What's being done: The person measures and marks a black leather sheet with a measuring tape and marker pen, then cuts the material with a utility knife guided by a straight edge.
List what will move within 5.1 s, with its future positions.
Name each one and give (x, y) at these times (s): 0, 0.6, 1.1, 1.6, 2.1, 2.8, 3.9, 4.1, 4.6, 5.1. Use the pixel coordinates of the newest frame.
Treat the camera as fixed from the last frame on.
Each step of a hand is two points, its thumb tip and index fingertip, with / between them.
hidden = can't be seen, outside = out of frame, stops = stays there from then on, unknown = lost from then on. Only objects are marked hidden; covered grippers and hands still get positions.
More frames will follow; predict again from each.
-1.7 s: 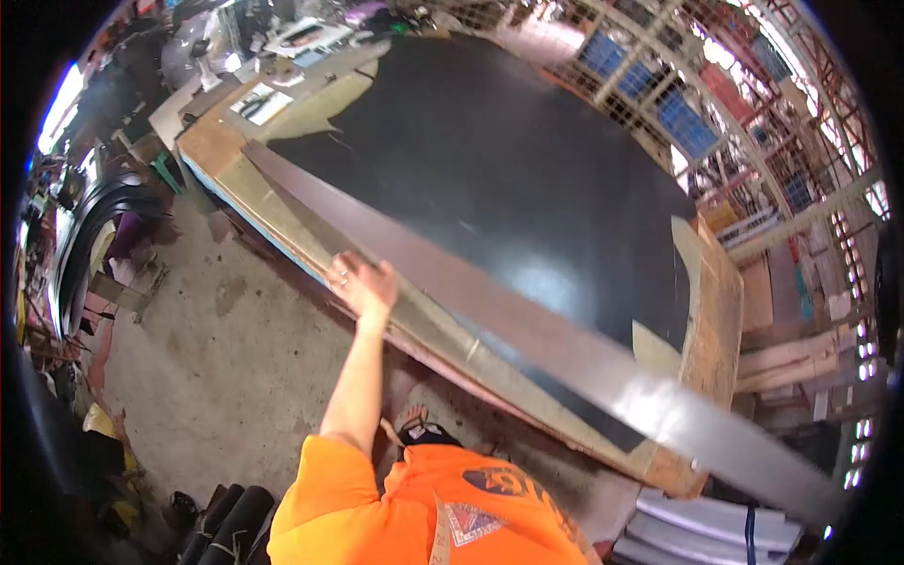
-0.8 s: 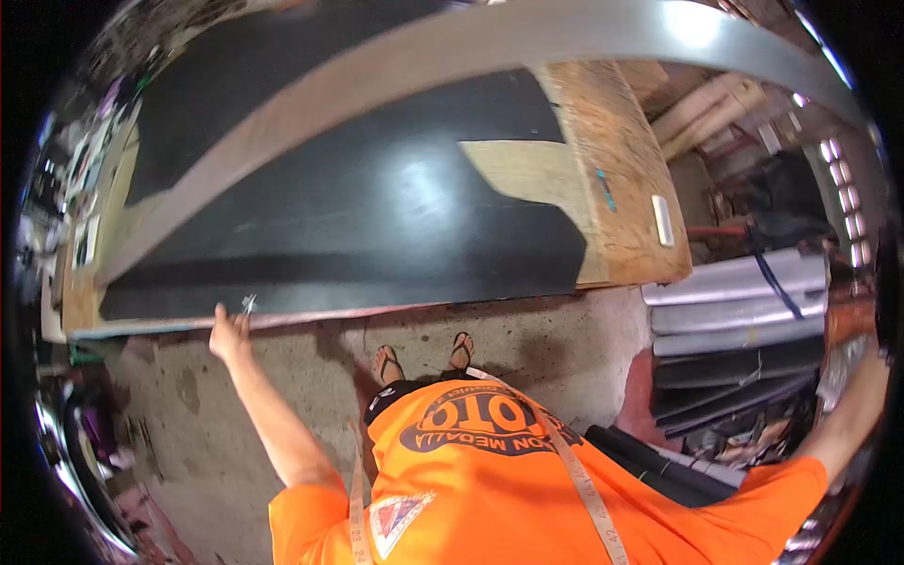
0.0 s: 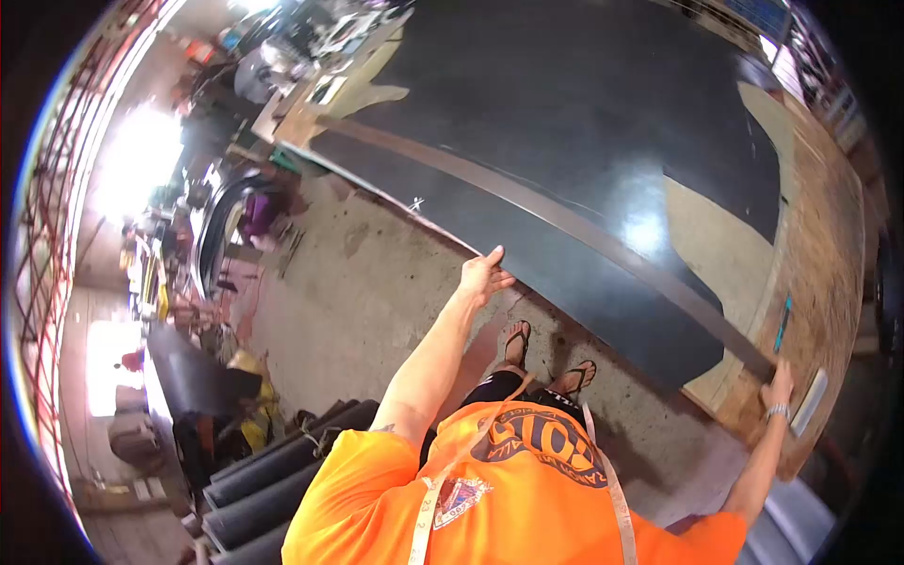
black leather sheet: (572, 141) (577, 134) (584, 140) (576, 128) (523, 120) (547, 129) (557, 173) (557, 173) (557, 173) (547, 176)
long metal straight edge: (551, 212) (561, 229) (561, 229) (561, 229) (561, 229) (561, 229) (574, 230) stops
measuring tape: (427, 516) (427, 516) (427, 516) (427, 516) (427, 516) (427, 516) (613, 488) (646, 434) (458, 310) (596, 382)
left hand: (499, 248)/(501, 258) (472, 226)/(472, 235) (471, 232)/(473, 233) (470, 243)/(474, 245) (371, 167)/(383, 173) (368, 173)/(380, 182) (439, 302)/(451, 272) (573, 243)/(584, 214) (562, 346)/(565, 338) (608, 358)/(609, 352)
right hand: (772, 387)/(776, 361) (696, 372)/(719, 373) (700, 365)/(705, 381) (696, 384)/(693, 397) (712, 380)/(708, 401) (699, 372)/(699, 389) (744, 348)/(740, 357) (628, 352)/(654, 312) (633, 371)/(634, 332) (644, 360)/(629, 321)

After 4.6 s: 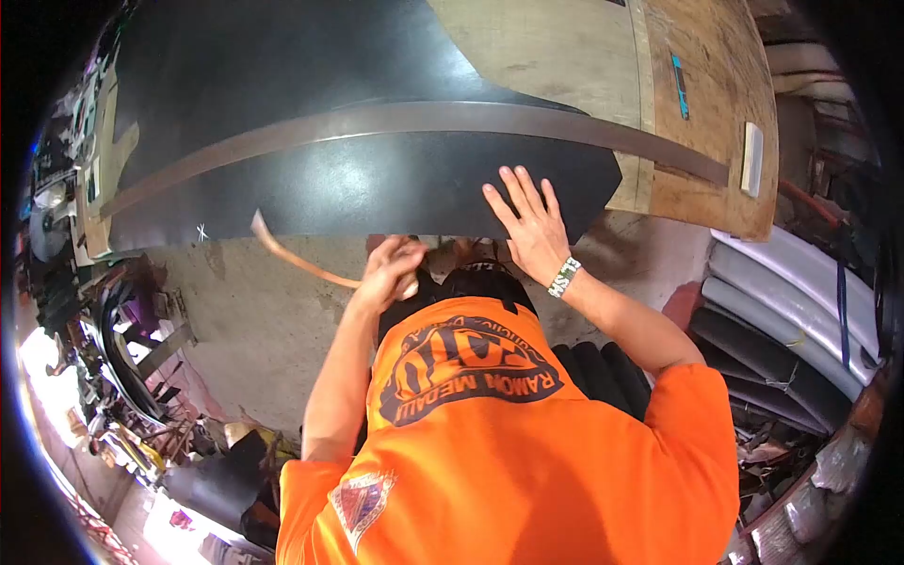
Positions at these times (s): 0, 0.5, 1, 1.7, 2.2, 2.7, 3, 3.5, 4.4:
black leather sheet: (311, 73) (287, 93) (373, 74) (362, 1) (367, 48) (305, 71) (283, 46) (320, 32) (342, 59)
measuring tape: (318, 271) (480, 253) (477, 245) (477, 235) (494, 255) (485, 245) (470, 248) stops
left hand: (417, 254)/(418, 238) (472, 240)/(469, 233) (507, 235)/(497, 208) (500, 218)/(447, 174) (439, 261)/(466, 237) (462, 213)/(472, 222) (460, 209)/(462, 211) (444, 214)/(460, 202) (459, 206)/(449, 213)
right hand: (518, 227)/(487, 188) (517, 219)/(468, 186) (501, 227)/(457, 182) (477, 98)/(460, 90) (508, 264)/(468, 216) (530, 270)/(517, 227) (570, 253)/(562, 212) (718, 90)/(714, 81) (527, 153)/(510, 137)

